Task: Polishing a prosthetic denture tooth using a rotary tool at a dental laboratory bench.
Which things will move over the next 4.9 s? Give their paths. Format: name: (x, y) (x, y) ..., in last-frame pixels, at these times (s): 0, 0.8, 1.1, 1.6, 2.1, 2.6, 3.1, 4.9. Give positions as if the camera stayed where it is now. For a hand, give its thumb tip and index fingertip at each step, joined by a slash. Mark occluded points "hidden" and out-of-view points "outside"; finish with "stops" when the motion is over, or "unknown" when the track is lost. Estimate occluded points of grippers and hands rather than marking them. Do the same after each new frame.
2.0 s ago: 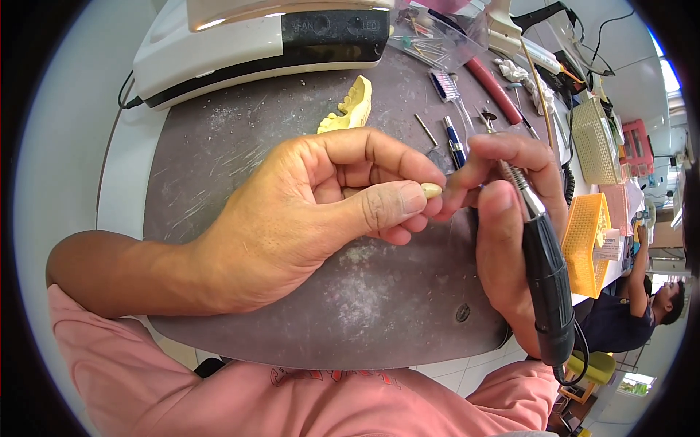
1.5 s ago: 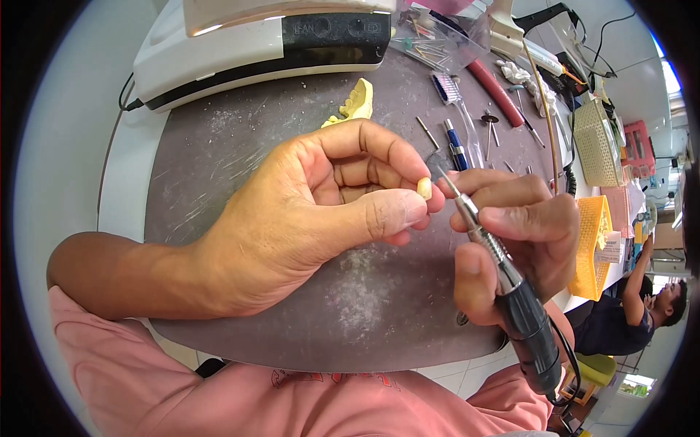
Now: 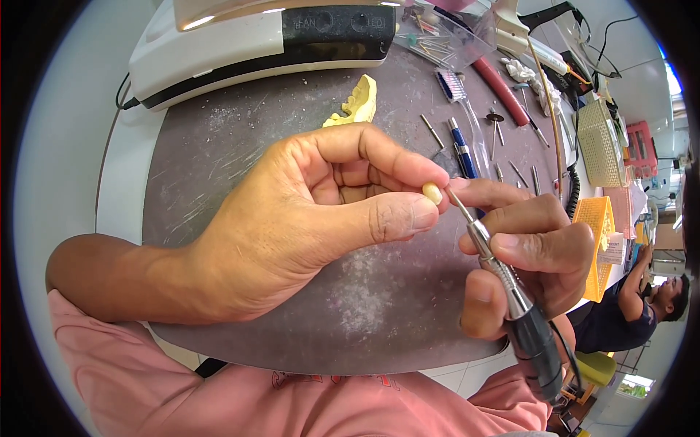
black and silver rotary handpiece: (518, 306) (511, 311) (503, 310) (504, 311) (505, 312) (509, 312) (505, 315) (535, 244)
left hand: (421, 211)/(431, 175) (427, 219)/(432, 185) (426, 219)/(429, 188) (425, 217)/(426, 187) (425, 219)/(425, 189) (429, 217)/(431, 187) (426, 219)/(432, 188) (427, 213)/(441, 198)
right hand: (466, 299)/(511, 239) (453, 283)/(501, 235) (444, 284)/(492, 237) (446, 283)/(492, 238) (445, 282)/(491, 241) (453, 276)/(496, 235) (447, 284)/(492, 240) (457, 207)/(466, 152)

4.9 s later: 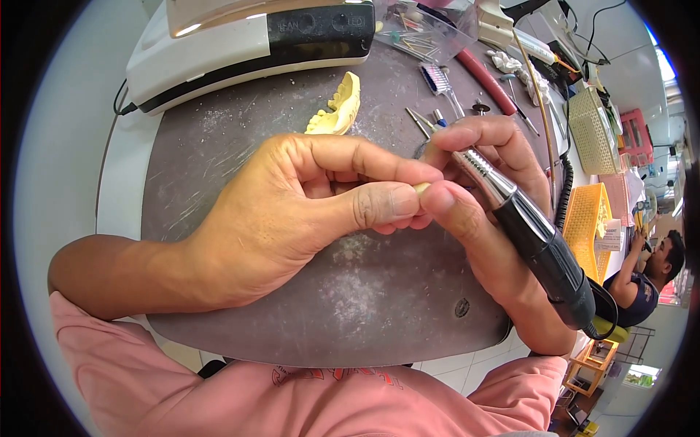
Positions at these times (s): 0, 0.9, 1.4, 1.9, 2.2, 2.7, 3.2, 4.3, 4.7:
small ivory prosthetic tooth: (422, 189) (419, 189) (430, 194) (425, 189) (424, 186) (425, 211) (436, 309) (439, 321) (438, 320)
black and silver rotary handpiece: (523, 224) (517, 222) (522, 229) (515, 222) (519, 223) (591, 296) (473, 401) (452, 395) (452, 394)
left hand: (410, 196)/(426, 184) (411, 179)/(434, 176) (412, 185)/(423, 176) (417, 191)/(424, 172) (414, 190)/(416, 167) (413, 220)/(427, 198) (428, 310)/(438, 287) (426, 322)/(420, 307) (426, 322)/(425, 303)
right hand: (439, 189)/(448, 138) (431, 200)/(451, 140) (429, 206)/(448, 143) (427, 204)/(445, 144) (435, 199)/(452, 139) (574, 272)/(557, 203) (443, 381)/(500, 360) (422, 370)/(467, 355) (423, 369)/(468, 355)

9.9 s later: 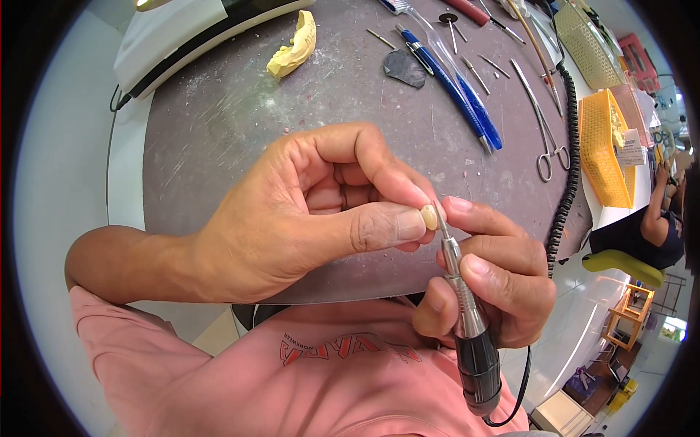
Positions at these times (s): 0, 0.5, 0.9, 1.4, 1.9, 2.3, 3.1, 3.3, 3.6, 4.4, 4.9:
black and silver rotary handpiece: (470, 319) (474, 318) (474, 318) (463, 326) (458, 326) (472, 320) (465, 318) (455, 329) (457, 324) (475, 314) (472, 314)
left hand: (415, 223)/(399, 195) (414, 226)/(399, 195) (413, 228)/(396, 201) (410, 222)/(403, 188) (413, 225)/(425, 183) (411, 240)/(408, 191) (414, 240)/(391, 189) (413, 235)/(402, 187) (409, 221)/(406, 186) (407, 223)/(397, 194) (408, 224)/(393, 192)
right hand: (424, 292)/(481, 260) (427, 290)/(480, 258) (424, 290)/(478, 256) (411, 313)/(472, 277) (411, 308)/(470, 274) (431, 293)/(489, 255) (420, 303)/(483, 266) (405, 315)/(469, 279) (410, 306)/(476, 269) (423, 295)/(481, 251) (420, 293)/(476, 255)

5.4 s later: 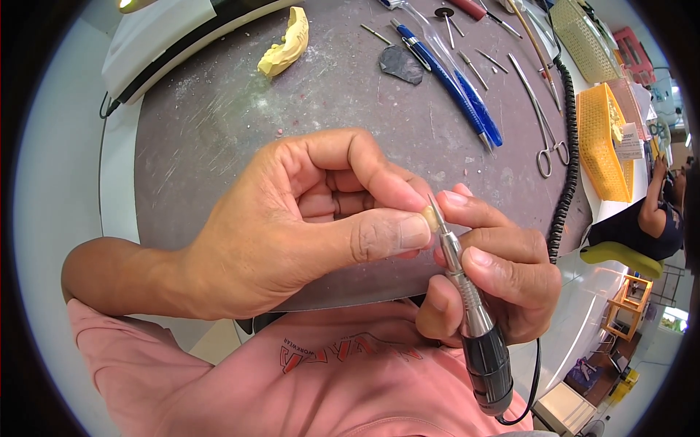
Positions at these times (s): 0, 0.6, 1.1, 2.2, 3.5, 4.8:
right hand: (421, 300)/(479, 257) (421, 303)/(480, 259) (420, 304)/(480, 258) (427, 299)/(481, 250) (432, 294)/(488, 246) (424, 298)/(485, 257)

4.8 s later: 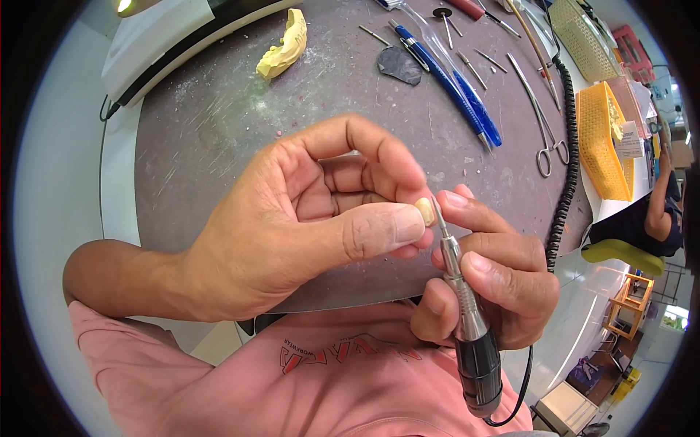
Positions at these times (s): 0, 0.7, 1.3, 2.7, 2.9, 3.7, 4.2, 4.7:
small ivory prosthetic tooth: (424, 211) (423, 212) (423, 212) (422, 218) (430, 216) (419, 214) (417, 201) (419, 194)
black and silver rotary handpiece: (471, 320) (466, 319) (468, 318) (524, 243) (538, 247) (519, 259) (529, 274) (500, 309)
left hand: (409, 219)/(402, 186) (405, 223)/(398, 187) (406, 220)/(398, 188) (411, 228)/(408, 200) (417, 218)/(417, 194) (400, 183)/(419, 194) (400, 178)/(415, 186) (405, 186)/(423, 179)
right hand: (421, 301)/(482, 259) (412, 295)/(473, 257) (417, 295)/(481, 255) (421, 233)/(469, 148) (458, 211)/(481, 156) (423, 229)/(469, 172) (488, 233)/(490, 157) (466, 291)/(524, 230)

